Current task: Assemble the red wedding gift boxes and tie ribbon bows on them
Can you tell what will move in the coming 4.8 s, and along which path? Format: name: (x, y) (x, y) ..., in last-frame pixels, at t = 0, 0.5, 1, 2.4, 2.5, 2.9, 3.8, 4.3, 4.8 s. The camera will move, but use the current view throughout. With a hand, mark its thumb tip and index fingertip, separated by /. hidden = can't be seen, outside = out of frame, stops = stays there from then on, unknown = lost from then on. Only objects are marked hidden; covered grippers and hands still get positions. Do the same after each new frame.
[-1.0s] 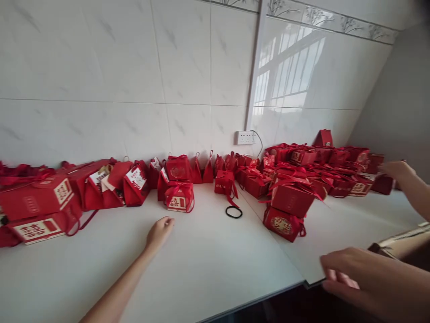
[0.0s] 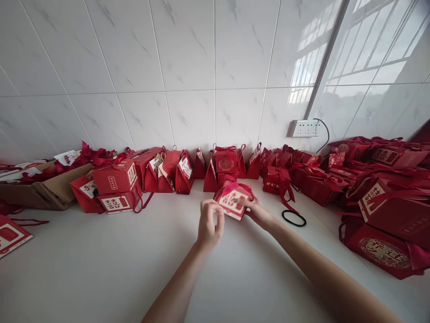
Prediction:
red gift box with ribbon bow and cord handle: (234, 200) (255, 205) (245, 220) (248, 216) (248, 216) (247, 216) (242, 215) stops
left hand: (220, 213)/(221, 212) (243, 228)/(237, 204) (221, 215)/(225, 200) (233, 217)/(229, 227) (232, 216)/(228, 227) (231, 213)/(228, 224) (235, 214)/(227, 206) (243, 226)/(248, 232) (252, 234)/(246, 233)
right hand: (238, 198)/(237, 193) (268, 200)/(251, 203) (252, 238)/(264, 203) (260, 209)/(258, 218) (260, 208)/(259, 219) (261, 205)/(265, 219) (249, 233)/(255, 194) (247, 233)/(253, 196) (245, 235)/(253, 196)

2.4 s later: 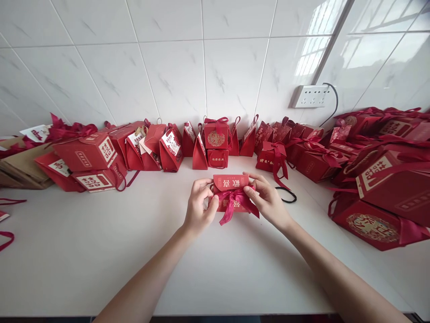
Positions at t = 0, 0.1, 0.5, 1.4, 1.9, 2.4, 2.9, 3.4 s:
left hand: (216, 194)/(211, 205) (215, 194)/(211, 205) (214, 191)/(211, 202) (219, 192)/(211, 184) (225, 204)/(230, 210) (234, 212)/(227, 211) (229, 204)/(219, 209) (217, 197)/(220, 202)
right hand: (245, 186)/(243, 195) (246, 184)/(244, 196) (246, 182)/(250, 197) (233, 210)/(242, 170) (231, 210)/(239, 172) (230, 212)/(240, 172) (231, 210)/(240, 171) (232, 210)/(240, 172)

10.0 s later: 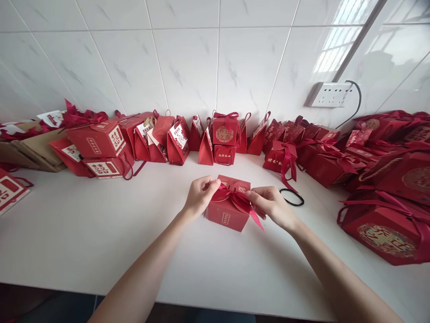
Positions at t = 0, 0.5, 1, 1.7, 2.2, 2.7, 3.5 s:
red hexagonal gift box with ribbon bow: (229, 204) (234, 203) (236, 199) (236, 198) (238, 185) (235, 184) (243, 180)
left hand: (219, 180)/(204, 191) (222, 183)/(208, 194) (221, 181)/(210, 193) (222, 180)/(213, 192) (225, 188)/(223, 182) (233, 198)/(238, 201) (246, 213)/(256, 215)
right hand: (243, 191)/(261, 210) (248, 192)/(263, 206) (252, 184)/(264, 194) (248, 188)/(252, 182) (244, 203)/(252, 165) (238, 200)/(250, 169) unknown

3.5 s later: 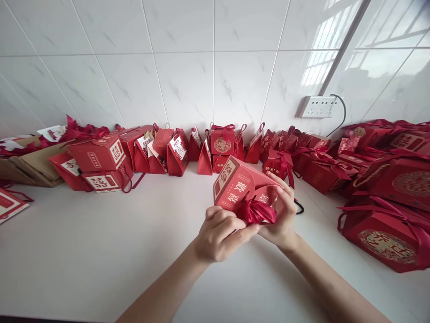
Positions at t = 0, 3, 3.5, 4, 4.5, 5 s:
red hexagonal gift box with ribbon bow: (243, 190) outside hidden hidden hidden hidden

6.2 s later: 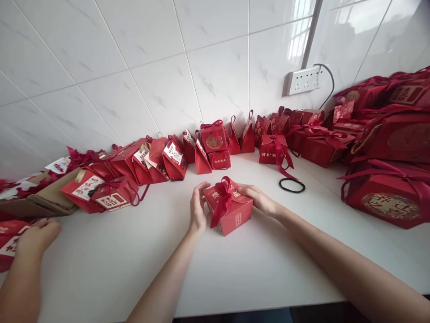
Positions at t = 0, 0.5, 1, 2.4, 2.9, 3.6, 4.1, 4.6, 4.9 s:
red gift box with double-happiness label: (229, 206) (233, 217) (235, 216) stops
left hand: (195, 188)/(206, 185) (202, 191)/(208, 194) (215, 193)/(213, 196) (215, 201)/(210, 214) (198, 192)/(191, 202) (164, 190)/(163, 199) (183, 186)/(188, 186) (221, 203)/(215, 193) (222, 204)/(211, 206)
right hand: (237, 187)/(226, 188) (257, 196)/(251, 196) (242, 186)/(258, 198) (260, 216)/(274, 225) (280, 173)/(296, 180) (311, 156)/(320, 173) (254, 176)/(254, 179) (241, 200)/(249, 191) (244, 202)/(259, 203)

